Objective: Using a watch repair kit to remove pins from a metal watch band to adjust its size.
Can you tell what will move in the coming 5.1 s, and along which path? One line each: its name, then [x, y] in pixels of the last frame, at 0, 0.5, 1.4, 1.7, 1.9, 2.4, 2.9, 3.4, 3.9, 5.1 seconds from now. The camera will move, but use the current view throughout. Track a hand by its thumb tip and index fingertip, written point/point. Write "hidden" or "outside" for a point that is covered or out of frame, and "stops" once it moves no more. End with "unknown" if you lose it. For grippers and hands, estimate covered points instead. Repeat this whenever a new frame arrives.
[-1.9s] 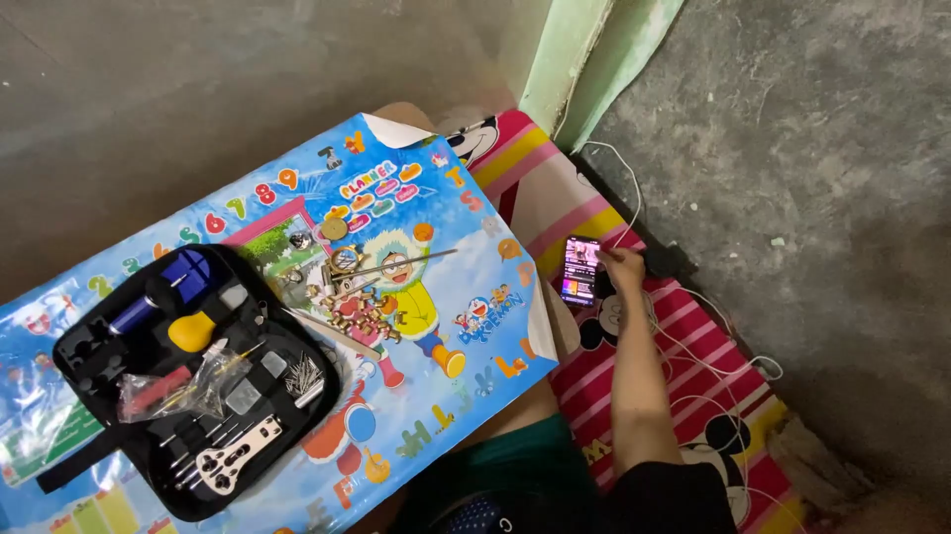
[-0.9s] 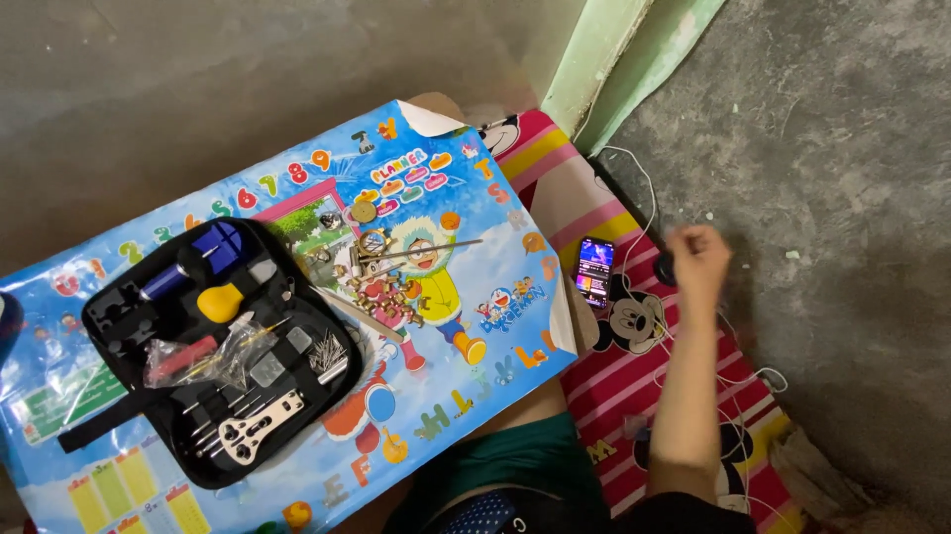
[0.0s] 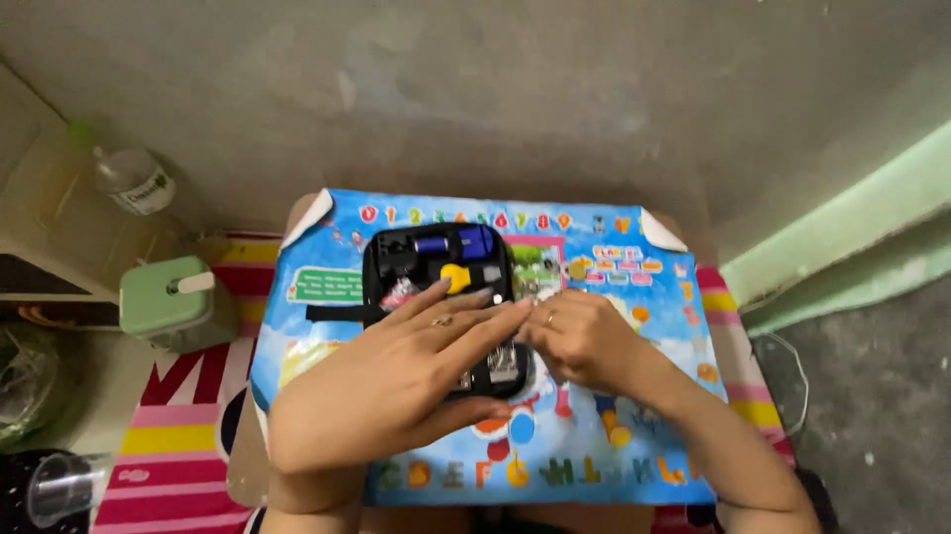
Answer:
left hand: [502, 414]/[517, 298] [522, 304]/[532, 276] [519, 318]/[542, 291] [534, 326]/[541, 300] [528, 324]/[541, 290] [521, 330]/[524, 296] [529, 305]/[541, 267] [541, 277]/[544, 254] [538, 270]/[540, 256] [515, 301]/[490, 293]
right hand: [531, 336]/[530, 331] [548, 313]/[530, 295] [559, 324]/[547, 309] [542, 325]/[557, 318] [536, 320]/[553, 315] [532, 316]/[540, 311] [555, 323]/[540, 295] [548, 343]/[539, 274] [547, 341]/[531, 262] [557, 321]/[540, 306]

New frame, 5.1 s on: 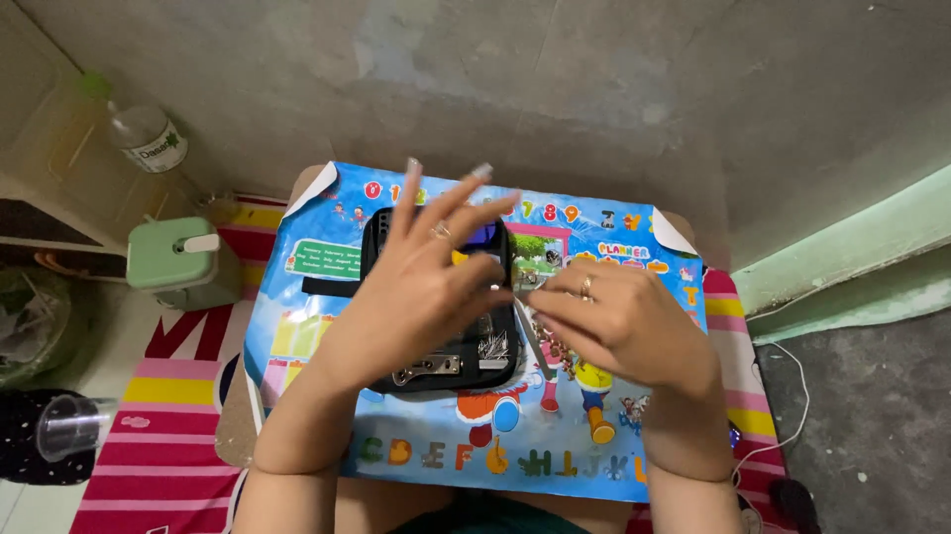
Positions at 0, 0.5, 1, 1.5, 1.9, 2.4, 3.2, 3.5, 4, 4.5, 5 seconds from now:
metal tweezers: [530, 340] [530, 340] [530, 340] [530, 340] [541, 345] [581, 295] [551, 330] [558, 322] [556, 336] [553, 344] [556, 329]
small clear plastic pouch: hidden [427, 321] [427, 321] [427, 321] [427, 321] [464, 306] [464, 307] [466, 303] [484, 310] [497, 331] [500, 323]
left hand: [508, 296]/[482, 285] [404, 256]/[396, 271] [361, 300]/[334, 309] [373, 287]/[359, 295] [469, 247]/[461, 248] [477, 322]/[474, 277] [469, 324]/[479, 276] [467, 318]/[472, 276] [481, 319]/[488, 293] [497, 342]/[509, 319] [494, 343]/[509, 296]
right hand: [551, 318]/[535, 301] [540, 334]/[527, 325] [533, 334]/[529, 327] [534, 336]/[528, 336] [564, 329]/[562, 322] [575, 283]/[584, 278] [531, 333]/[526, 316] [527, 327]/[527, 310] [529, 331]/[531, 326] [514, 333]/[512, 332] [526, 325]/[522, 327]

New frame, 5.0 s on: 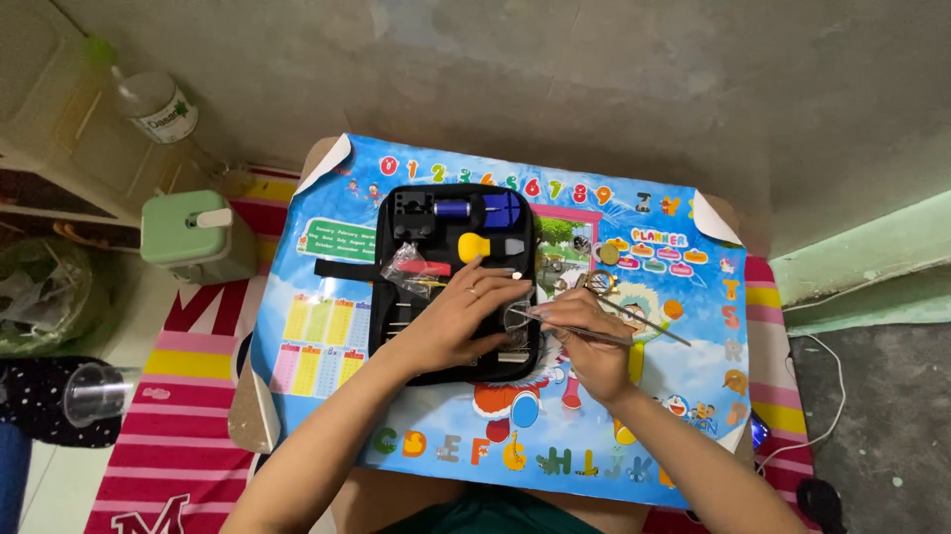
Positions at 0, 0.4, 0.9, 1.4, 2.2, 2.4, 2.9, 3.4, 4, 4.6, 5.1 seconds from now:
metal tweezers: [576, 328] [580, 312] [569, 314] [563, 321] [574, 325] [589, 311] [567, 323] [569, 316] [565, 313] [569, 320] [570, 321]
small clear plastic pouch: [514, 314] [503, 297] [453, 263] [462, 279] [482, 307] [466, 286] [470, 284] [472, 287] [490, 308] [465, 284] [473, 283]
left hand: [507, 337]/[526, 288] [490, 305]/[502, 290] [472, 275]/[481, 248] [485, 305]/[483, 277] [499, 322]/[503, 304] [492, 306]/[494, 282] [494, 306]/[496, 289] [496, 305]/[498, 290] [510, 322]/[512, 310] [491, 300]/[490, 289] [498, 303]/[501, 293]
right hand: [543, 321]/[539, 323] [553, 312]/[553, 310] [535, 324]/[535, 320] [532, 331]/[531, 328] [546, 321]/[546, 317] [552, 312]/[552, 310] [532, 324]/[530, 324] [536, 322]/[535, 325] [543, 313]/[543, 310] [531, 324]/[531, 322] [542, 319]/[538, 323]

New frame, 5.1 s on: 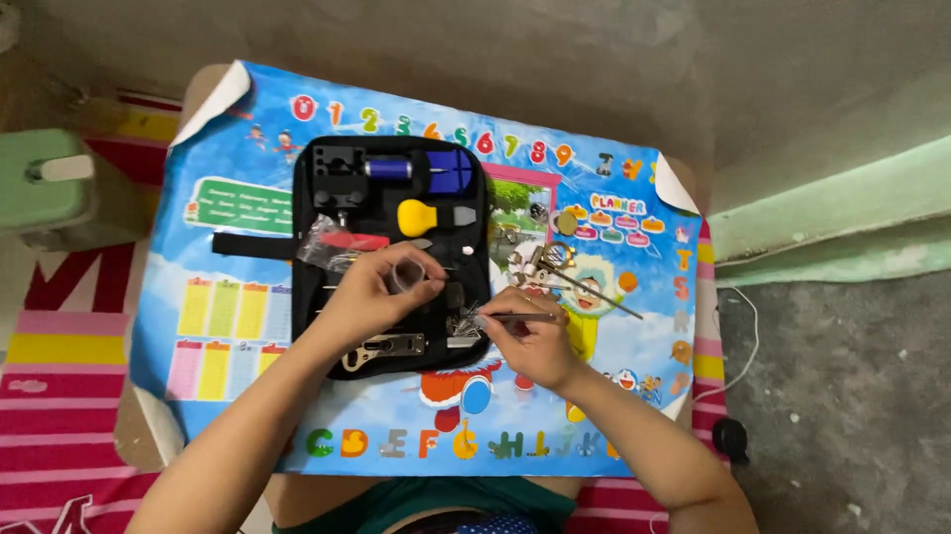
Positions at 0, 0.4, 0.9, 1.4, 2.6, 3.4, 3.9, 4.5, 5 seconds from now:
metal tweezers: [514, 316] [517, 312] [535, 288] [516, 313] [520, 299] [529, 310] [520, 308] [517, 310] [500, 328]
left hand: [435, 296]/[438, 284] [435, 302]/[436, 279] [440, 305]/[441, 286] [422, 292]/[426, 294] [432, 303]/[432, 303] [426, 291]/[422, 286] [435, 295]/[427, 289] [434, 293]/[432, 282] [437, 296]/[434, 283]
right hand: [484, 314]/[480, 319] [493, 310]/[489, 315] [498, 293]/[497, 287] [477, 310]/[480, 314] [492, 297]/[493, 299] [489, 307]/[492, 312] [481, 303]/[486, 307] [479, 307]/[483, 310] [469, 312]/[474, 320]

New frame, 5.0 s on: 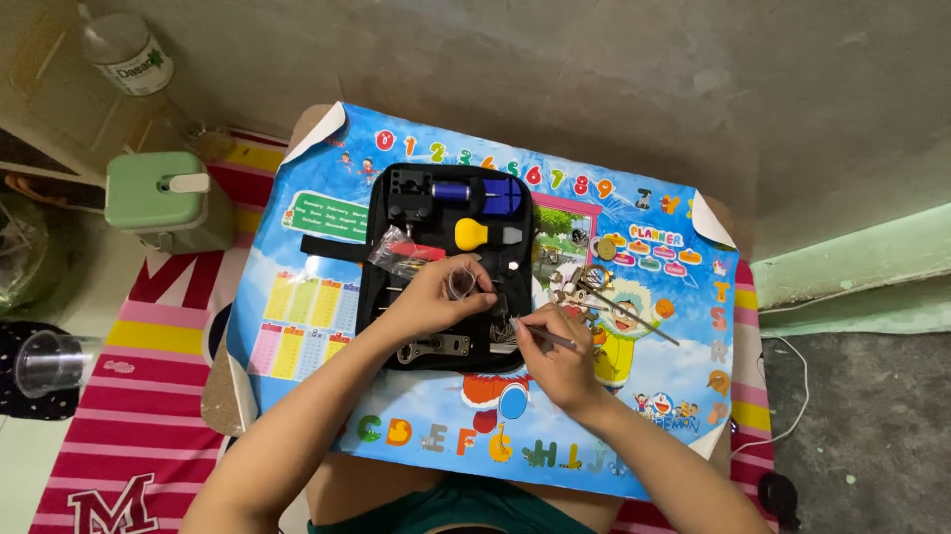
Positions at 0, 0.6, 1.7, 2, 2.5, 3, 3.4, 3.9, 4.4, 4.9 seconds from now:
metal tweezers: [544, 334] [593, 304] [559, 326] [561, 326] [549, 333] [548, 334] [553, 336] [551, 333] stops
right hand: [517, 317]/[520, 325] [556, 298]/[562, 306] [521, 329]/[526, 330] [524, 329]/[526, 332] [515, 334]/[517, 334] stops

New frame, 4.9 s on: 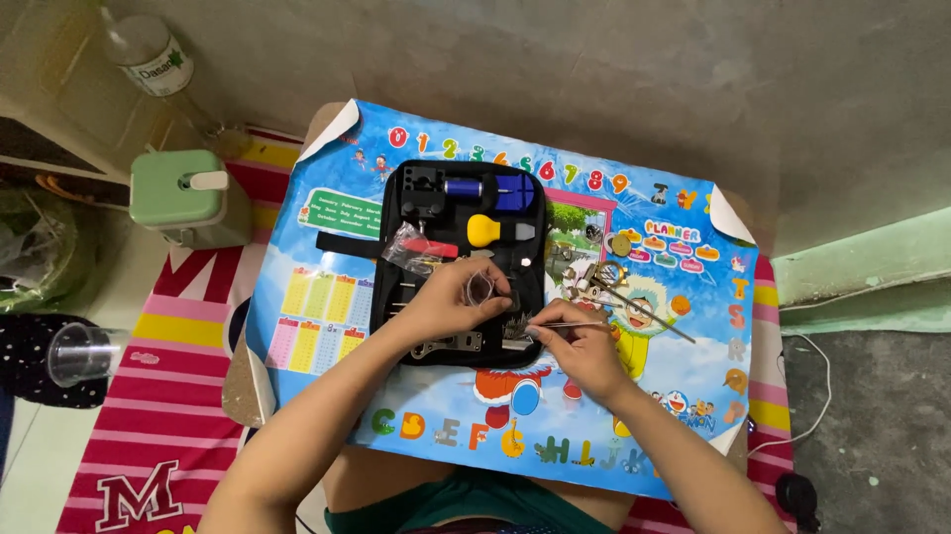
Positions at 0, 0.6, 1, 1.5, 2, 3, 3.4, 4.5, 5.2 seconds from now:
metal tweezers: [566, 325] [591, 309] [556, 300] [569, 328] [560, 330] [584, 316] [578, 316] [576, 314] [569, 319]
right hand: [532, 331]/[529, 332] [570, 312]/[573, 315] [514, 298]/[517, 299] [532, 327]/[534, 330] [526, 324]/[528, 327] [548, 319]/[548, 327] [540, 319]/[544, 329] [540, 317]/[543, 328] [533, 316]/[533, 316]

